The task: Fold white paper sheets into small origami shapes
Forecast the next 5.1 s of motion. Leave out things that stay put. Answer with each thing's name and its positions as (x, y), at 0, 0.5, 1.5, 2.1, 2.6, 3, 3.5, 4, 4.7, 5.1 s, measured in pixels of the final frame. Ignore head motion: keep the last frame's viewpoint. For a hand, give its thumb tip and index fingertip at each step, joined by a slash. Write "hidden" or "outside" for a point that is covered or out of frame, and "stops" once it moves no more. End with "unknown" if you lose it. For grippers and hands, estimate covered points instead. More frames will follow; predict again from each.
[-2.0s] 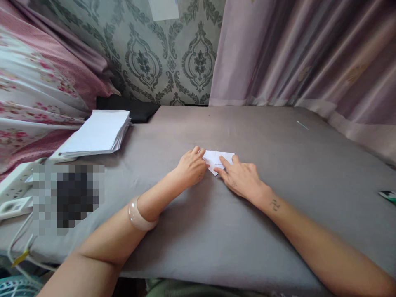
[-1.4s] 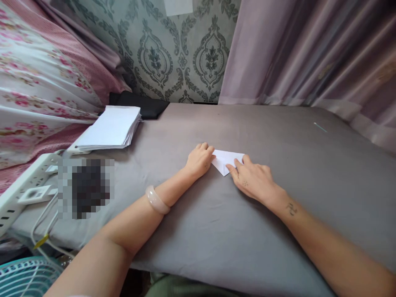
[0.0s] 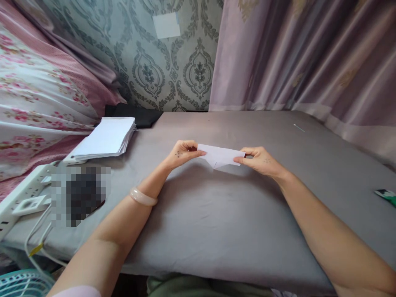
left hand: (205, 153)/(202, 153) (201, 159)/(198, 163) (203, 159)/(194, 164) (200, 158)/(191, 162) (199, 157)/(195, 161) (200, 157)/(195, 159) (199, 158)/(206, 157) (206, 168)/(210, 162) (211, 171)/(206, 162) (205, 162)/(202, 162)
right hand: (234, 159)/(235, 161) (233, 162)/(228, 165) (233, 160)/(240, 167) (232, 160)/(239, 167) (232, 161)/(239, 167) (232, 160)/(239, 167) (234, 161)/(235, 159) (220, 169)/(218, 161) (218, 170)/(223, 165) (228, 165)/(225, 164)

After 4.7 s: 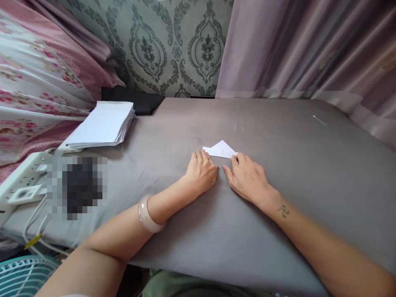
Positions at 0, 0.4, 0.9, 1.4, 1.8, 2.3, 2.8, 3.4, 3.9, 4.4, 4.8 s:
folded white origami paper: (222, 150) (222, 151) (226, 147) (244, 158) (254, 160) (256, 160) (252, 160) (224, 156) (212, 156) (210, 159) (208, 160)
left hand: (217, 167)/(211, 156) (210, 156)/(207, 155) (209, 143)/(209, 147) (238, 160)/(237, 156) (250, 174)/(251, 165) (255, 183)/(257, 176) (228, 155)/(234, 144) (221, 137)/(222, 137) (211, 137)/(213, 136) stops
right hand: (225, 166)/(230, 161) (236, 161)/(233, 159) (239, 148)/(238, 147) (256, 142)/(253, 139) (261, 148)/(255, 148) (261, 145)/(255, 143) (258, 147)/(253, 142) (228, 144)/(227, 139) (216, 144)/(212, 132) (213, 146)/(209, 132) (213, 146)/(207, 132)

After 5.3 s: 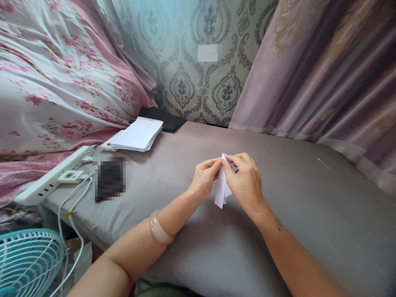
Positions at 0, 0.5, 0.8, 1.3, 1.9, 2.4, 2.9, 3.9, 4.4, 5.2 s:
left hand: (225, 160)/(229, 160) (226, 160)/(230, 158) (227, 160)/(230, 158) (226, 159)/(228, 159) (224, 157)/(226, 159) (217, 152)/(220, 155) (222, 157)/(222, 158) (219, 157)/(217, 159) (221, 156)/(220, 157) (224, 159)/(221, 162)
right hand: (226, 162)/(223, 157) (226, 161)/(223, 158) (230, 160)/(225, 157) (228, 161)/(223, 161) (226, 161)/(221, 167) (222, 169)/(222, 169) (222, 161)/(222, 160) (221, 166)/(214, 153) (223, 173)/(218, 156) (223, 161)/(221, 164)

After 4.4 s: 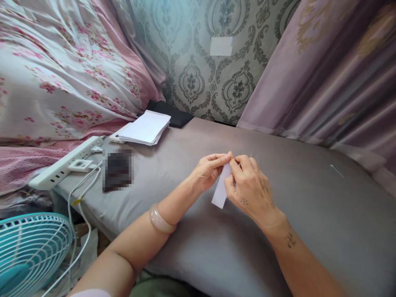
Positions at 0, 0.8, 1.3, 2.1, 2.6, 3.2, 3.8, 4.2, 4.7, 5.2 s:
folded white origami paper: (223, 184) (230, 188) (230, 189) (223, 179) (234, 171) (240, 175) (230, 168) (228, 169) stops
left hand: (232, 156)/(231, 157) (235, 160)/(231, 162) (236, 163)/(232, 165) (221, 156)/(218, 159) (223, 166)/(220, 167) (231, 157)/(231, 156) (228, 153)/(225, 154) (229, 155)/(226, 154) (228, 157)/(226, 156) (229, 157)/(231, 151)
right hand: (233, 174)/(228, 155) (233, 161)/(230, 164) (231, 166)/(230, 170) (242, 175)/(230, 156) (228, 172)/(224, 173) (236, 169)/(235, 174) (233, 164)/(237, 163) (234, 165)/(231, 156) (232, 166)/(231, 157) (233, 165)/(230, 153)

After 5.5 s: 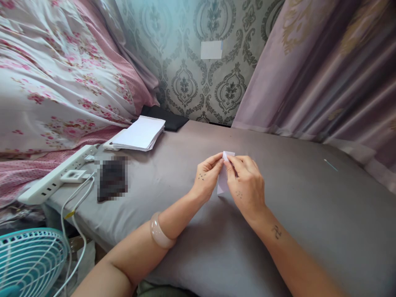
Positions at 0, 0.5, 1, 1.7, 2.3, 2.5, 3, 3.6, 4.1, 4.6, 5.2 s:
folded white origami paper: (224, 175) (224, 176) (226, 180) (229, 182) (224, 182) (219, 177) (225, 178) (224, 179) (220, 179) (217, 180) (224, 180)
left hand: (226, 161)/(227, 154) (229, 162)/(229, 156) (229, 163)/(232, 156) (232, 163)/(236, 158) (225, 158)/(228, 160) (220, 153)/(223, 156) (223, 154)/(224, 157) (225, 157)/(223, 159) (223, 157)/(220, 160) (222, 157)/(221, 159) (226, 158)/(224, 157)
right hand: (229, 163)/(225, 157) (232, 165)/(226, 156) (233, 162)/(225, 157) (232, 160)/(228, 159) (227, 163)/(223, 163) (223, 164)/(221, 169) (224, 165)/(223, 161) (225, 163)/(223, 157) (222, 165)/(220, 154) (227, 170)/(218, 152) (234, 159)/(223, 157)

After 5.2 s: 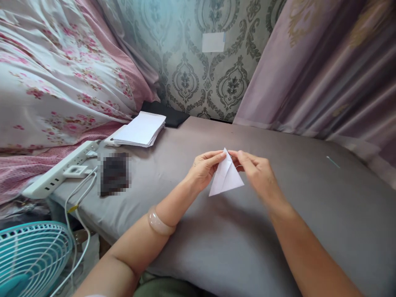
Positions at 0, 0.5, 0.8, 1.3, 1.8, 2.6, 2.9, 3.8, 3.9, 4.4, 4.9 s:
folded white origami paper: (226, 176) (227, 178) (226, 183) (237, 183) (239, 180) (246, 179) (245, 177) (235, 169) (236, 168) (235, 165) (230, 167)
left hand: (228, 153)/(226, 153) (228, 156)/(225, 156) (227, 158)/(224, 160) (241, 162)/(236, 164) (240, 160)/(238, 165) (245, 172)/(244, 172) (243, 176)/(243, 171) (230, 164)/(226, 159) (233, 164)/(227, 159) (234, 163)/(234, 162) (227, 159)/(230, 160)
right hand: (236, 154)/(225, 153) (227, 158)/(225, 159) (225, 161)/(222, 164) (237, 166)/(237, 168) (243, 166)/(241, 167) (251, 163)/(250, 165) (249, 163)/(248, 165) (244, 170)/(245, 158) (245, 170)/(246, 157) (247, 171)/(243, 152) (242, 176)/(229, 160)

